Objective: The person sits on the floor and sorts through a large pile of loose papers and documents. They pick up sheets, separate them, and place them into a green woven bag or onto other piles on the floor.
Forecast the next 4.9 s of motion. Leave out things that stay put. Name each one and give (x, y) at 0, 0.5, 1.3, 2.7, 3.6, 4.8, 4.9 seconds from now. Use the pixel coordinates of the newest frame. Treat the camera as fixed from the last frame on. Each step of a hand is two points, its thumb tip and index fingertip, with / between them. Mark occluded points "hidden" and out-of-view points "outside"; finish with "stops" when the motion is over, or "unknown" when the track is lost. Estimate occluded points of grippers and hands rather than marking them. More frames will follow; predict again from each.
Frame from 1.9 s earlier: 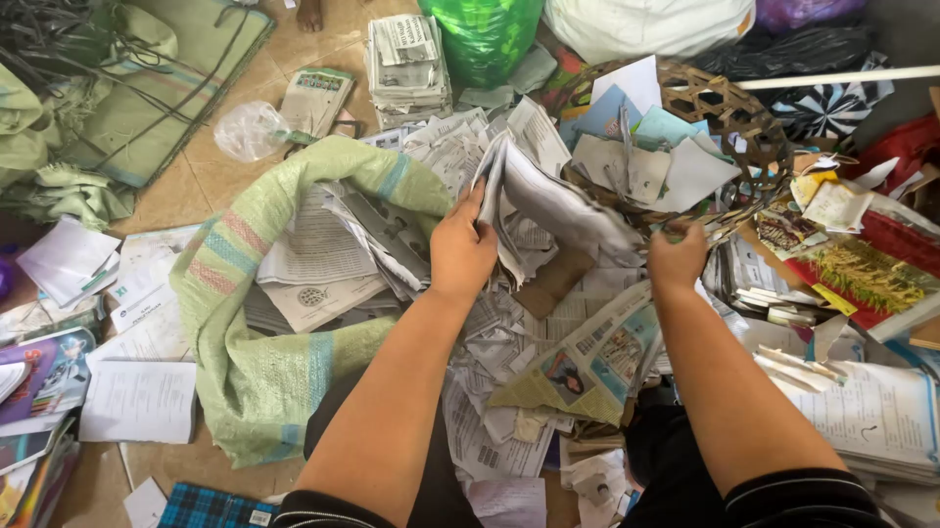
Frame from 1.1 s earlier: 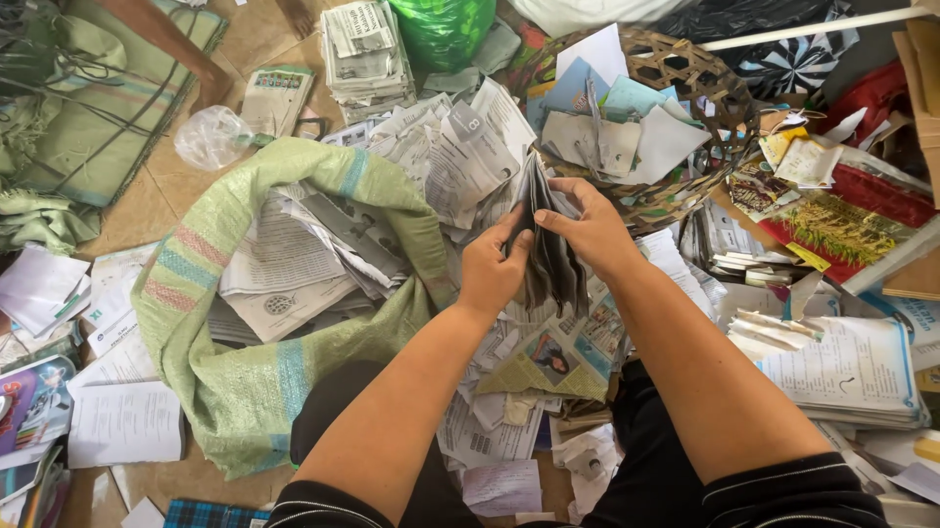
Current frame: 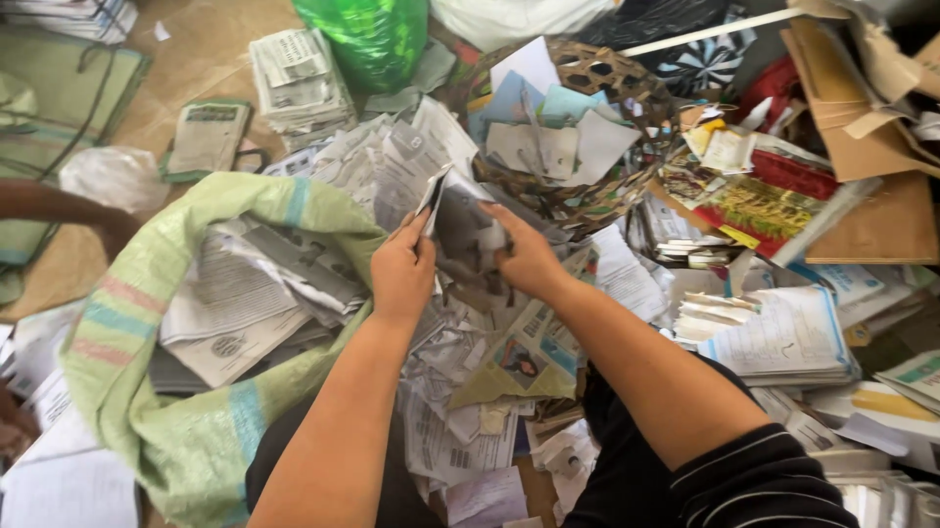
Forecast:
left hand: (422, 239)/(431, 209) (432, 251)/(422, 208) (450, 245)/(457, 217) (451, 258)/(453, 221) (466, 261)/(455, 223) (467, 260)/(463, 224) (466, 262)/(463, 225)
right hand: (500, 256)/(479, 207) (494, 250)/(455, 238) (520, 240)/(485, 223) (475, 241)/(468, 230) (472, 245)/(476, 223) stops

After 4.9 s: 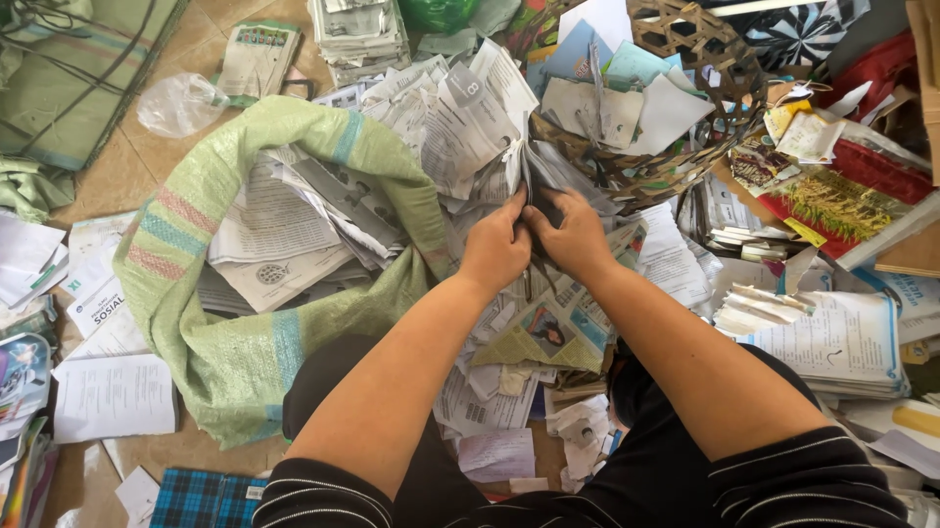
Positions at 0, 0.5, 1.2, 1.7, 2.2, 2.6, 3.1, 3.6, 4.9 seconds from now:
worn bundle of grey printed pages: (532, 213) (530, 207) (534, 207) (533, 202) (547, 192) (545, 215) (531, 222) (586, 229) (589, 220)
left hand: (523, 227)/(526, 189) (515, 224)/(522, 183) (522, 230)/(529, 188) (512, 224)/(515, 177) (464, 207)/(502, 181) (505, 226)/(518, 184) (505, 234)/(513, 201) (550, 250)/(566, 215) (524, 238)/(543, 208)
right hand: (527, 213)/(534, 191) (524, 216)/(531, 188) (537, 234)/(536, 185) (543, 234)/(532, 190) (616, 214)/(591, 183) (568, 229)/(566, 198) (527, 267)/(521, 232) (538, 252)/(536, 227) (555, 253)/(563, 232)

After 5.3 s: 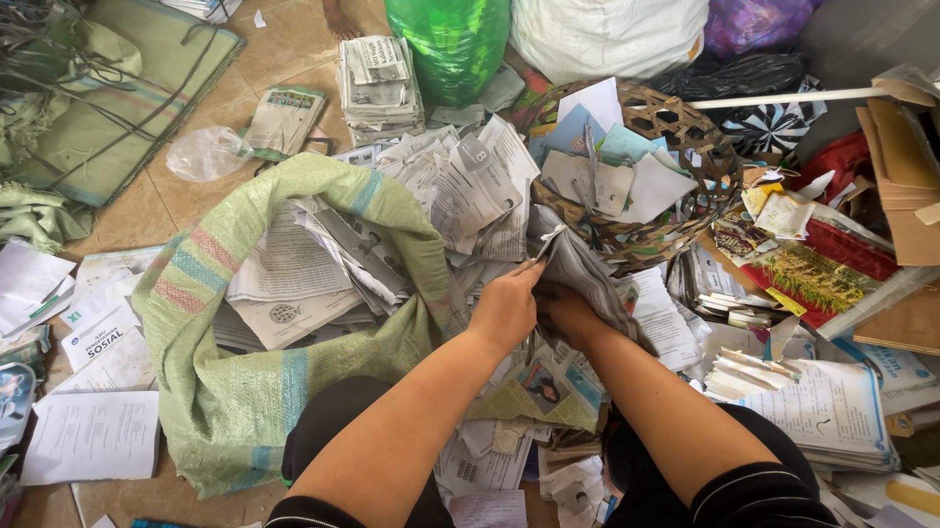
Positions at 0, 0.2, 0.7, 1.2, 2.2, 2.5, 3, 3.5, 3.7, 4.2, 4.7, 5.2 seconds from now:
worn bundle of grey printed pages: (573, 274) (577, 277) (543, 270) (534, 288) (541, 284) (533, 277) (523, 293) (529, 289) (531, 292) (533, 289) (534, 285) (531, 281)
left hand: (525, 289)/(542, 259) (516, 289)/(536, 262) (484, 274)/(498, 241) (504, 287)/(515, 250) (517, 264)/(507, 265) (501, 248)/(486, 256) (514, 283)/(505, 284) (529, 278)/(503, 262) (527, 277)/(501, 256) (527, 276)/(507, 258) (500, 272)/(497, 251) (513, 289)/(510, 253)
right hand: (528, 301)/(536, 288) (537, 309)/(547, 292) (519, 322)/(522, 315) (533, 285)/(534, 243) (560, 261)/(568, 249) (555, 254)/(539, 254) (517, 262)/(522, 262) (536, 263)/(532, 260) (532, 259)/(529, 257) (534, 260)/(532, 254) (542, 262)/(539, 253) (524, 277)/(527, 251)

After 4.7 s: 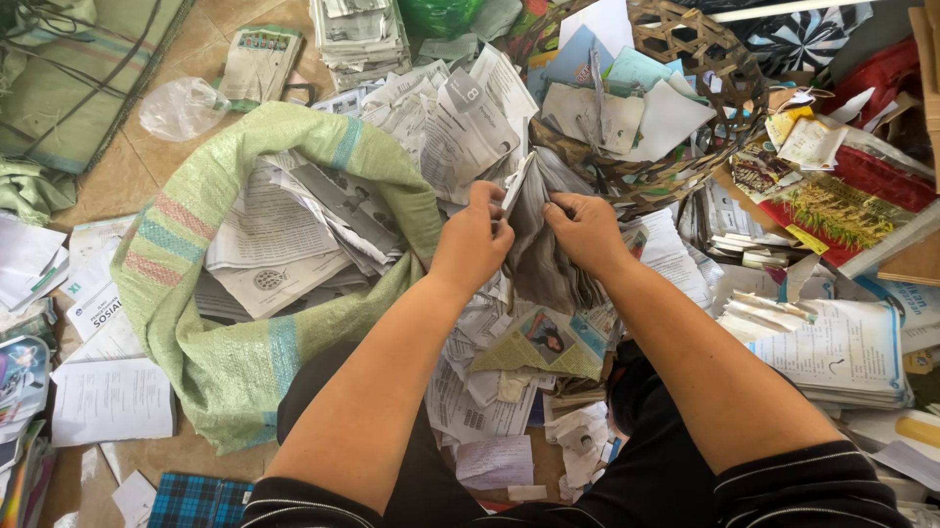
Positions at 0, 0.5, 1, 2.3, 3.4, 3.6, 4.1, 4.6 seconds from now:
left hand: (501, 223)/(497, 199) (517, 240)/(513, 200) (502, 228)/(501, 213) (483, 235)/(485, 232) (532, 217)/(500, 198) (530, 218)/(501, 200) (525, 226)/(500, 202) (500, 229)/(489, 190)
right hand: (550, 209)/(546, 198) (530, 226)/(533, 197) (575, 222)/(560, 194) (578, 225)/(562, 194) (534, 224)/(538, 200) (531, 232)/(539, 202) (530, 240)/(535, 209) (548, 237)/(537, 213)

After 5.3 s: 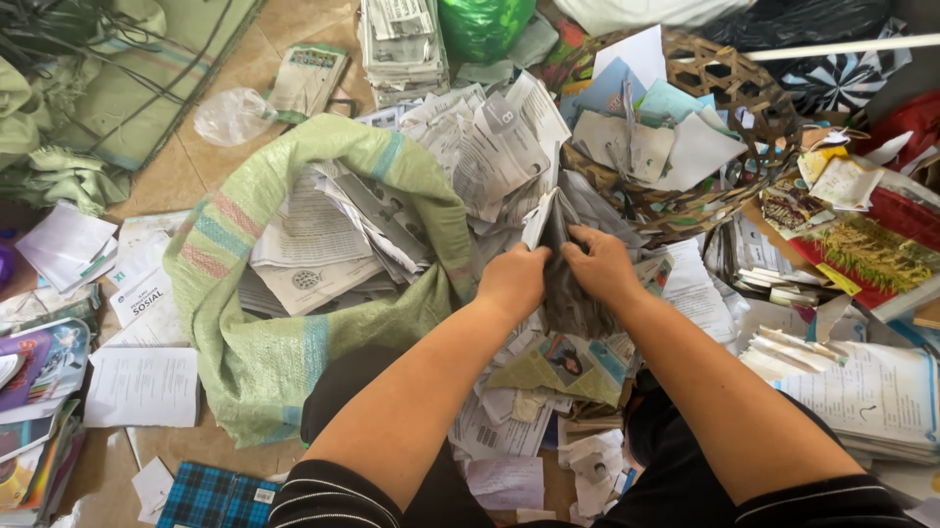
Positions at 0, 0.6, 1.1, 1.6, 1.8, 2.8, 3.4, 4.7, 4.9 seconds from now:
worn bundle of grey printed pages: (562, 264) (561, 261) (563, 257) (566, 252) (559, 267) (588, 266) (551, 261) stops
left hand: (532, 271)/(546, 259) (531, 260)/(532, 260) (533, 257)/(534, 253) (506, 256)/(532, 237) (503, 262)/(516, 255) (527, 276)/(536, 276) (548, 238)/(519, 224) (518, 247)/(515, 216) (526, 252)/(526, 227)
right hand: (563, 248)/(564, 230) (554, 260)/(565, 267) (567, 264)/(577, 269) (623, 259)/(612, 259) (616, 268)/(607, 269) (625, 265)/(613, 259) (567, 257)/(550, 253) (559, 249)/(555, 241) (555, 251)/(556, 238)

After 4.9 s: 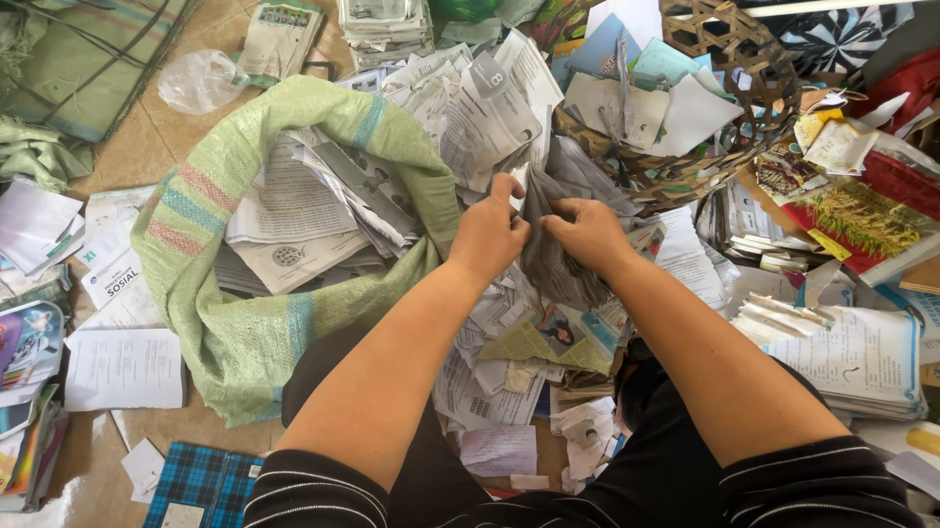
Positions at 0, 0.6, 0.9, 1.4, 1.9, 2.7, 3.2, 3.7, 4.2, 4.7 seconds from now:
worn bundle of grey printed pages: (546, 235) (551, 230) (542, 213) (565, 205) (572, 217) (565, 233) (568, 237) (554, 240) (549, 238) (576, 235)
left hand: (517, 222)/(517, 196) (521, 252)/(524, 197) (507, 237)/(520, 184) (517, 207)/(519, 198) (473, 205)/(495, 170) (570, 205)/(525, 186) (562, 212)/(528, 186) (525, 256)/(534, 194) (482, 254)/(482, 247) (523, 267)/(508, 263)
right hand: (548, 220)/(548, 206) (561, 218)/(559, 201) (549, 223)/(545, 204) (619, 221)/(601, 196) (646, 227)/(619, 207) (569, 226)/(555, 205) (565, 223)/(561, 207) (579, 245)/(563, 217) (612, 242)/(592, 219) (627, 234)/(615, 207)

